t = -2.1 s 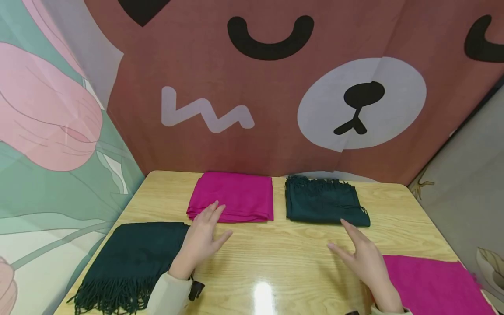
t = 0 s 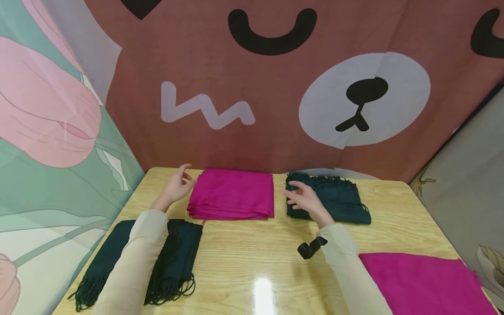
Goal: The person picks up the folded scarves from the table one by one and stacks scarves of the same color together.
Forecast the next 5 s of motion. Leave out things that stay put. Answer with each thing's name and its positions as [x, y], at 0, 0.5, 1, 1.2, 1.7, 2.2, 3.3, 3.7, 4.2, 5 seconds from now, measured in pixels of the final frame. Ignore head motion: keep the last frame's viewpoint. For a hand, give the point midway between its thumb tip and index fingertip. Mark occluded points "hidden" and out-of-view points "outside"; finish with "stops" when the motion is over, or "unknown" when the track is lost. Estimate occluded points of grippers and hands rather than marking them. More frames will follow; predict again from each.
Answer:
folded magenta scarf: [233, 194] [233, 194] [233, 194] [233, 194] [234, 194] [234, 194] [239, 193] [242, 193] [246, 193] [253, 200]
left hand: [195, 174] [198, 176] [200, 179] [201, 181] [208, 182] [209, 187] [215, 183] [216, 182] [217, 182] [222, 188]
right hand: [288, 187] [279, 184] [275, 186] [273, 187] [268, 189] [263, 191] [272, 186] [276, 185] [283, 186] [293, 191]

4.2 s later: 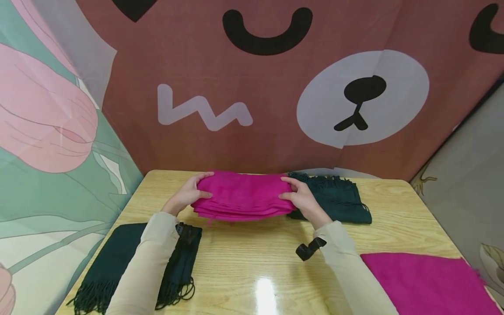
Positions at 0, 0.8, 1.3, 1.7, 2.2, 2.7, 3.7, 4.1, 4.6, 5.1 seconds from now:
folded magenta scarf: [244, 195] [250, 202] [254, 209] [257, 216] [260, 225] [266, 238] [275, 265] [276, 267] stops
left hand: [215, 184] [220, 190] [221, 197] [223, 205] [225, 215] [229, 227] [240, 252] [241, 256] [238, 265] [232, 263]
right hand: [282, 186] [292, 192] [297, 200] [301, 207] [305, 216] [310, 228] [317, 252] [318, 259] [322, 270] [335, 270]

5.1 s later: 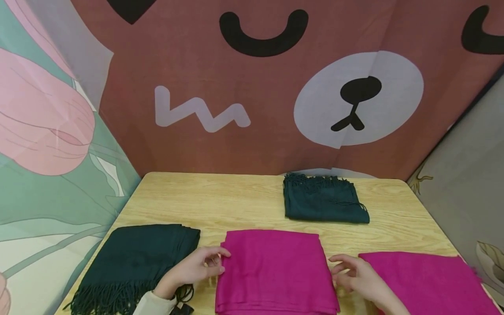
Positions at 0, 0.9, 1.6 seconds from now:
left hand: [231, 264] [258, 255] [285, 249]
right hand: [333, 270] [362, 265] [391, 263]

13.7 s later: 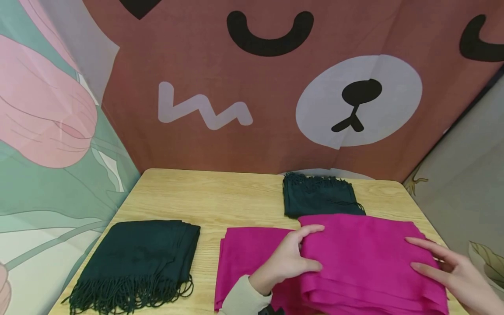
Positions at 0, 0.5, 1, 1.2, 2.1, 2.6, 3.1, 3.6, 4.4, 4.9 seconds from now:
folded magenta scarf: [370, 262] [355, 258] [341, 256] [335, 256] [305, 254] [291, 255] [284, 258] [277, 262] [275, 265] [274, 266]
left hand: [328, 247] [314, 241] [301, 239] [297, 238] [267, 237] [255, 240] [249, 243] [243, 250] [239, 256] [237, 260]
right hand: [410, 249] [397, 245] [385, 242] [380, 242] [348, 236] [334, 235] [325, 238] [316, 242] [316, 247] [315, 251]

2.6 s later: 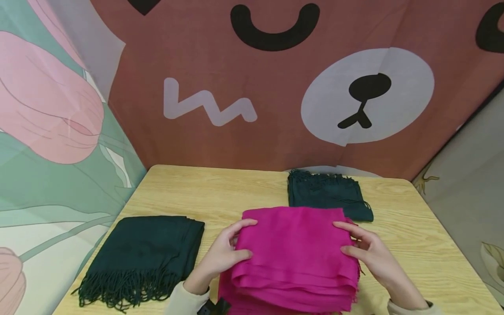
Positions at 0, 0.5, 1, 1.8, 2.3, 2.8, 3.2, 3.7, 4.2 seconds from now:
folded magenta scarf: [295, 254] [287, 256] [280, 260] [278, 263] stops
left hand: [258, 238] [252, 240] [246, 247] [243, 253] [240, 257] [235, 255] [235, 252] [239, 251] [244, 252]
right hand: [339, 234] [329, 237] [321, 241] [320, 246] [319, 249] [322, 250] [323, 248] [320, 248] [316, 250]

